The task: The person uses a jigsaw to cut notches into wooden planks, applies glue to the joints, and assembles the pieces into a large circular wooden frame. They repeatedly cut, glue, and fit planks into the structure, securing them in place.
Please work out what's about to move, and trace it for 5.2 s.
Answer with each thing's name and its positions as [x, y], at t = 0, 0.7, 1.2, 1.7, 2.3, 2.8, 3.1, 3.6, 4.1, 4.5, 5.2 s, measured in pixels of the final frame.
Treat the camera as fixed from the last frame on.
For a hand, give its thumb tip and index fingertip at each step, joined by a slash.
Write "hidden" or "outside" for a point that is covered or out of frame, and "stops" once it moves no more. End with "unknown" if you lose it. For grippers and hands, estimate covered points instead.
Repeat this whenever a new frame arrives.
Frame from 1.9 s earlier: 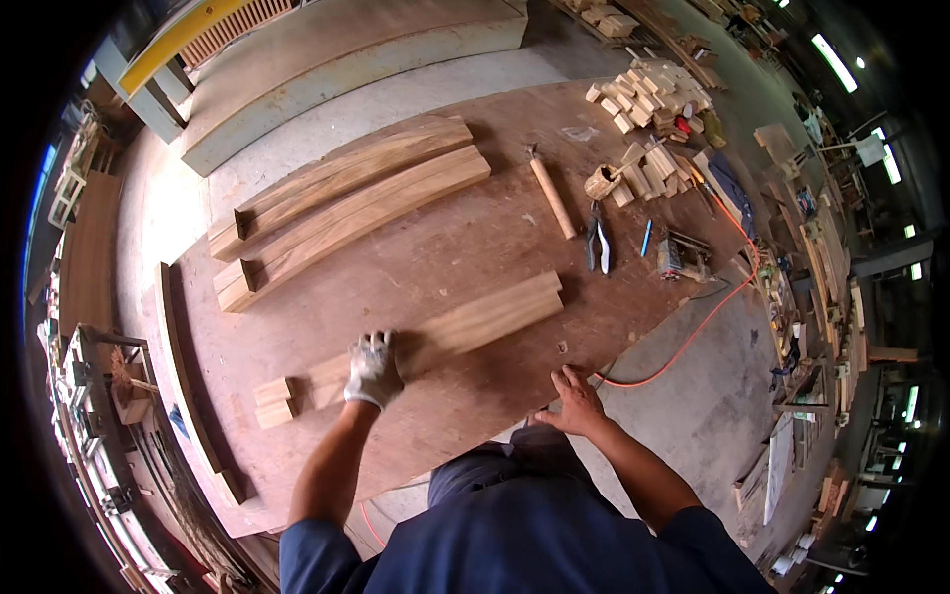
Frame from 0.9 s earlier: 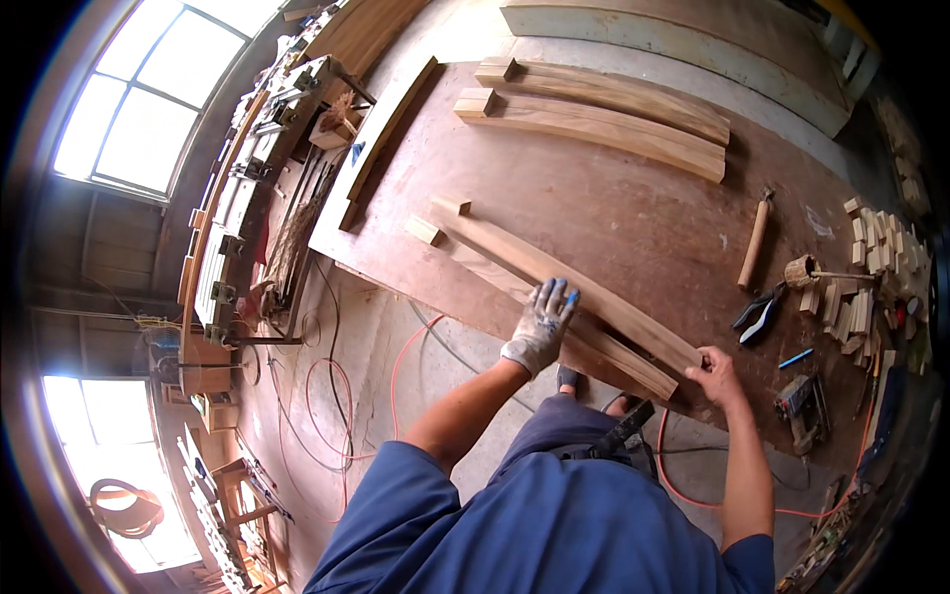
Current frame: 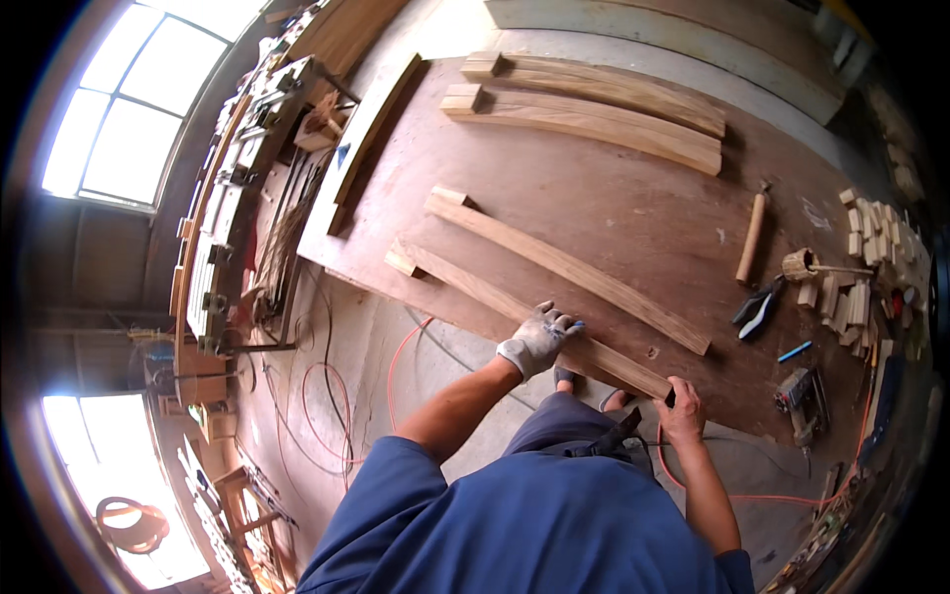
long curved wooden plank with end block: [525, 315] [569, 318] stops
small wooden block: hidden [815, 295] [812, 295] [748, 383] [692, 381] [717, 369] [719, 355] [724, 356] [733, 357] [742, 361] [744, 354]
glue-crusted round pot: [800, 266] [800, 266] [800, 266] [800, 266] [793, 263] [751, 352] stops
long thin glue stick: [840, 269] [840, 269] [840, 269] [840, 269] [840, 269] [840, 269] [781, 349] [777, 364] [782, 379] [782, 392] [775, 413]
left hand: [560, 343]/[581, 326] [565, 337]/[587, 314] [582, 362]/[609, 336] [698, 392]/[730, 360] [659, 402]/[655, 368] [692, 373]/[688, 356] [701, 340]/[702, 349] [701, 335]/[712, 351] [709, 337]/[719, 351] [718, 339]/[730, 355] [720, 334]/[732, 347]
right hand: [657, 404]/[673, 379] [670, 390]/[689, 382] [790, 297]/[803, 300] [733, 387]/[730, 387] [782, 261]/[797, 260] [732, 349]/[754, 343] [764, 343]/[771, 345] [776, 356]/[773, 359] [798, 375]/[788, 375] [806, 395]/[795, 392] [790, 411]/[779, 407]

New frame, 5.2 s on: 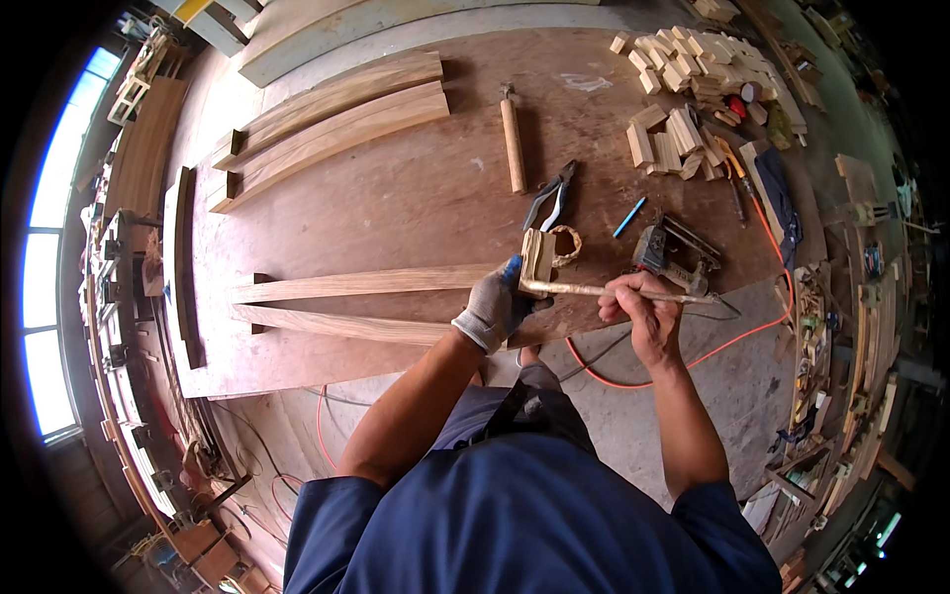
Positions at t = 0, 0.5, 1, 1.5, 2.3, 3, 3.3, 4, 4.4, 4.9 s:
small wooden block: [536, 261] [535, 267] [528, 259] [519, 262] [526, 259] [527, 257] [536, 258] [489, 284] [481, 337] [491, 337]
long thin glue stick: [619, 293] [631, 264] [611, 327] [623, 253] [622, 286] [630, 287] [636, 268] [624, 242] [600, 220] [600, 220]
left hand: [514, 255]/[541, 257] [513, 258]/[543, 260] [503, 251]/[534, 253] [496, 255]/[523, 257] [503, 252]/[529, 252] [503, 248]/[530, 249] [512, 250]/[540, 252] [474, 283]/[491, 273] [470, 348]/[480, 321] [474, 351]/[488, 319]
right hand: [626, 284]/[612, 287] [641, 265]/[628, 260] [613, 325]/[604, 317] [613, 246]/[605, 246] [627, 282]/[611, 278] [627, 279]/[612, 279] [635, 262]/[618, 263] [623, 226]/[616, 232] [593, 265]/[601, 258] [668, 280]/[677, 248]

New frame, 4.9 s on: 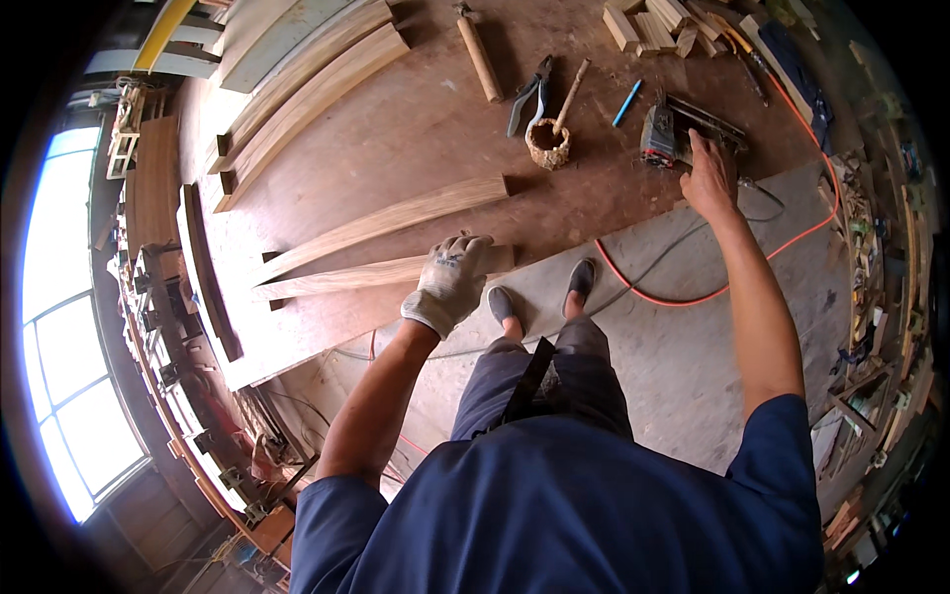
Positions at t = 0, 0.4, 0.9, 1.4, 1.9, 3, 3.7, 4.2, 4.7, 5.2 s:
small wooden block: [496, 258] [504, 255] [503, 256] [507, 256] [507, 255] [507, 255] [479, 251] [486, 246] [483, 250] [518, 235]
gray and red pneumatic nail gun: [684, 137] [685, 140] [627, 242] [579, 259] [568, 259] [576, 257] [482, 212] [437, 205] [419, 227] [417, 229]
left hand: [482, 277]/[489, 239] [495, 270]/[497, 242] [499, 275]/[498, 242] [498, 270]/[500, 248] [500, 269]/[497, 250] [499, 268]/[497, 252] [532, 252]/[528, 236] [525, 219]/[527, 209] [497, 202]/[503, 190] [549, 219]/[550, 211]
right hand: [691, 170]/[692, 131] [696, 160]/[691, 131] [625, 269]/[626, 251] [583, 287]/[585, 276] [578, 286]/[580, 270] [585, 285]/[588, 275] [499, 243]/[515, 233] [444, 238]/[475, 216] [428, 245]/[446, 223] [420, 245]/[436, 221]

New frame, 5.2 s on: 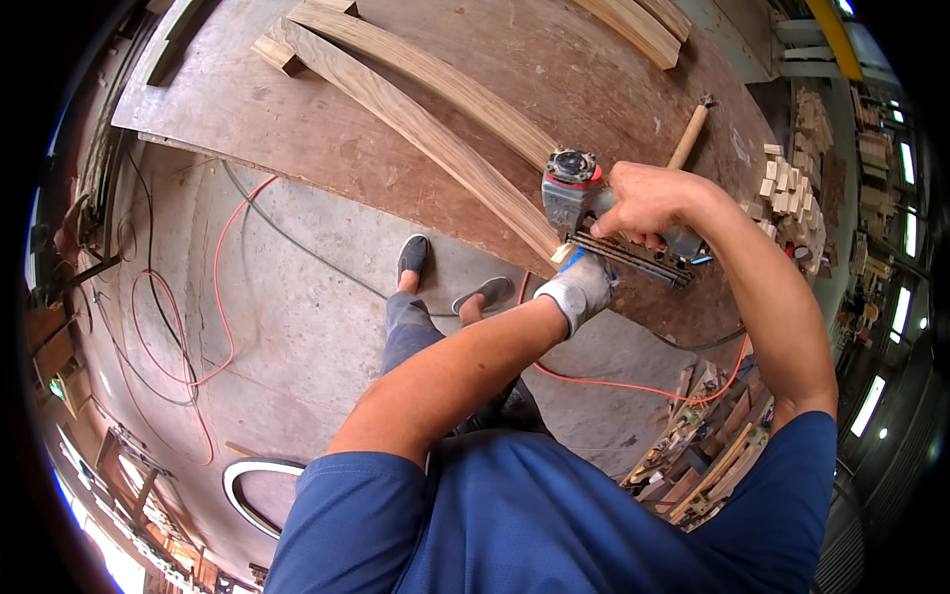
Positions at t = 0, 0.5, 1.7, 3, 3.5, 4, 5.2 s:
long curved wooden plank with end block: [433, 140] [433, 140] [339, 89] stops
long curved wooden plank with end block: [453, 86] [453, 86] [453, 86] [493, 125] [506, 133] [524, 150] [524, 150]
small wooden block: [566, 254] [566, 256] [429, 192] [436, 186] stops
small wooden block: [737, 223] [737, 223] [737, 223] [724, 212] [707, 302] [673, 300] [649, 235]
long thin glue stick: [738, 265] [738, 265] [738, 265] [738, 265] [738, 265] [738, 265] [744, 283]
gray and red pneumatic nail gun: [594, 209] [596, 212] [708, 316] stops
left hand: [595, 267]/[595, 260] [603, 272]/[598, 271] [407, 195]/[423, 161] [547, 215]/[563, 204] [551, 216]/[564, 209] [635, 274]/[630, 240] [630, 209]/[631, 223]
right hand: [606, 235]/[641, 240] [605, 239]/[644, 245] [696, 330]/[701, 320] [703, 212]/[710, 209] [697, 312]/[704, 311] [654, 314]/[660, 308] [741, 270]/[726, 269]

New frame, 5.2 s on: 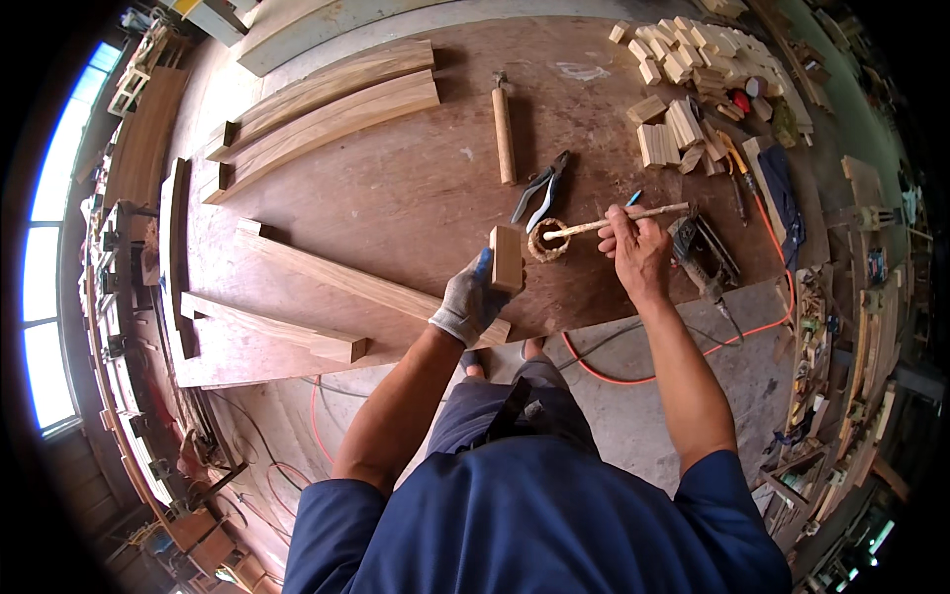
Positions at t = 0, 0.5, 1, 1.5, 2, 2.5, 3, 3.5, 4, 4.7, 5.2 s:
small wooden block: [506, 258] [515, 261] [527, 268] [520, 260] [524, 263] [516, 263] [508, 261] [506, 260] [516, 254] stops
long thin glue stick: [616, 221] [624, 237] [616, 241] [603, 279] [615, 254] [626, 247] [612, 236] [616, 232] [611, 269] [607, 283] [599, 300]
left hand: [482, 249]/[507, 252] [492, 251]/[520, 253] [505, 253]/[533, 257] [496, 251]/[524, 253] [501, 252]/[531, 254] [496, 252]/[525, 253] [486, 252]/[515, 251] [483, 250]/[512, 250] [490, 243]/[518, 243] stops
right hand: [614, 206]/[608, 216] [638, 221]/[626, 231] [633, 231]/[617, 234] [611, 273]/[599, 275] [623, 251]/[610, 245] [638, 243]/[624, 238] [607, 231]/[603, 231] [620, 222]/[611, 226] [622, 268]/[607, 265] [607, 282]/[597, 278] [598, 299]/[588, 296]

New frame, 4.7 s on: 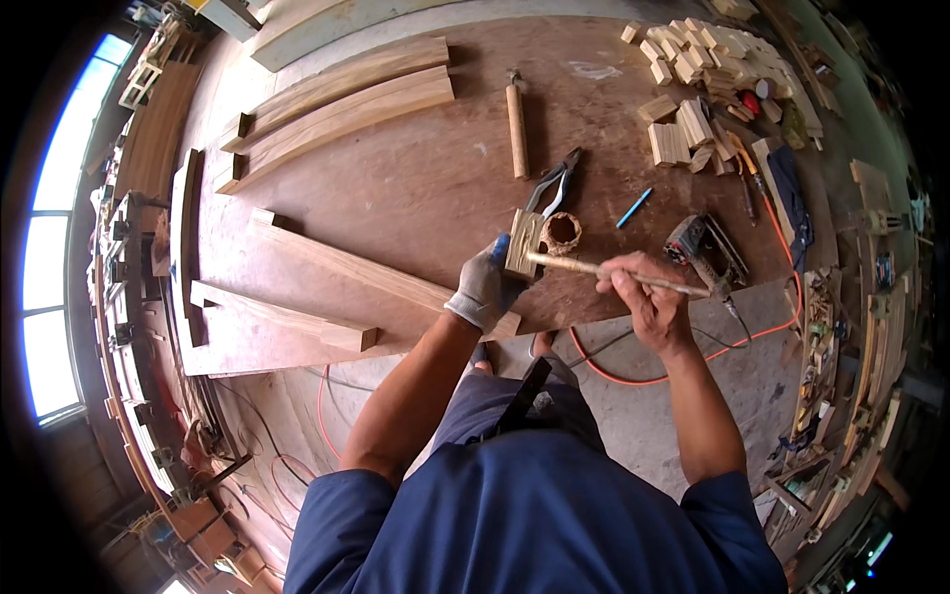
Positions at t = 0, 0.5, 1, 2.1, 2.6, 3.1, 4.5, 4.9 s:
small wooden block: [524, 244] [522, 243] [497, 306] [506, 323] [506, 320] [511, 323] [505, 320] [503, 307]
long thin glue stick: [617, 275] [609, 292] [608, 206] [595, 213] stops
gray and red pneumatic nail gun: [707, 252] [707, 252] [707, 252] [700, 249] [644, 343] [583, 364] [583, 362] [583, 342]
left hand: [498, 235]/[528, 235] [498, 234]/[526, 235] [484, 314]/[505, 291] [503, 322]/[506, 313] [495, 330]/[504, 312] [510, 325]/[508, 323] [505, 324]/[506, 320] [509, 321]/[514, 307]
right hand: [618, 273]/[608, 270] [608, 289]/[599, 286] [587, 207]/[588, 214] [694, 268]/[705, 240] [631, 359]/[633, 345] [568, 382]/[570, 369] [571, 377]/[574, 366] [584, 354]/[588, 329]

